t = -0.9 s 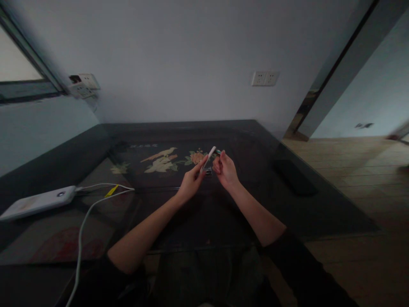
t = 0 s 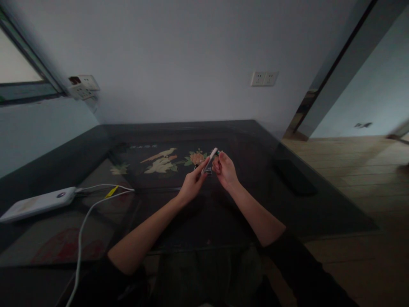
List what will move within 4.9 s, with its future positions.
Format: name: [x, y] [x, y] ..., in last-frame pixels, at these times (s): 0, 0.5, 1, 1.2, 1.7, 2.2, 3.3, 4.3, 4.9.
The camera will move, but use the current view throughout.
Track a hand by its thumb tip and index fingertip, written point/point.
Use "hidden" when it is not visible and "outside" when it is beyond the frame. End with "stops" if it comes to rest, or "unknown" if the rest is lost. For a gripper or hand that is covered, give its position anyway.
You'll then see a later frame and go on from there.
white toothbrush: [207, 163] [202, 161] [193, 155] [198, 159] [197, 160] [195, 160] [189, 160] [203, 160] [206, 162]
small metal nail clipper: [219, 153] [217, 153] [206, 164] [202, 167] [201, 166] [202, 166] [204, 165] [217, 153] [218, 152]
left hand: [207, 174]/[208, 159] [204, 171]/[204, 156] [199, 167]/[199, 162] [201, 170]/[201, 165] [202, 168]/[201, 168] [200, 168]/[199, 165] [202, 169]/[201, 166] [204, 168]/[204, 159] [207, 172]/[206, 158]
right hand: [220, 151]/[217, 160] [219, 150]/[217, 161] [208, 157]/[209, 168] [203, 162]/[203, 170] [202, 163]/[203, 170] [203, 162]/[208, 168] [208, 160]/[198, 170] [222, 149]/[213, 156] [222, 150]/[218, 163]

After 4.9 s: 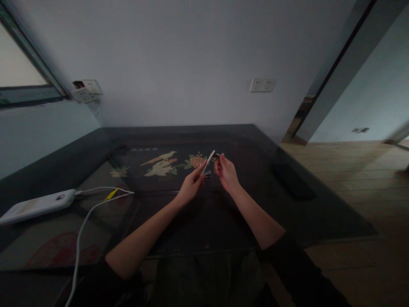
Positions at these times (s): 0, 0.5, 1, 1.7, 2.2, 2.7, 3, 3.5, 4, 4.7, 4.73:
right hand: [221, 153]/[218, 166] [219, 154]/[217, 164] [220, 154]/[213, 156] [220, 155]/[215, 161] [220, 155]/[216, 162] [220, 155]/[213, 158] [220, 155]/[213, 157] [218, 156]/[218, 164] [220, 155]/[214, 157] [219, 155]/[215, 162] [219, 155]/[214, 161]

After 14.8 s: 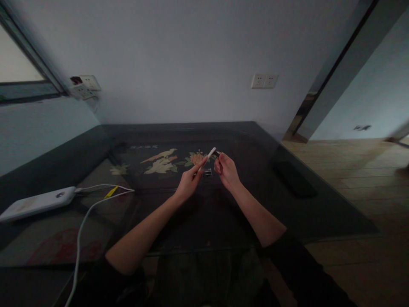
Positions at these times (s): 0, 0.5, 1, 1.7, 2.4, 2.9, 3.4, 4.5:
right hand: [220, 152]/[219, 162] [220, 152]/[214, 153] [220, 153]/[217, 159] [222, 151]/[213, 155] [222, 151]/[213, 153] [220, 153]/[220, 163] [222, 152]/[213, 153] [222, 152]/[213, 154]

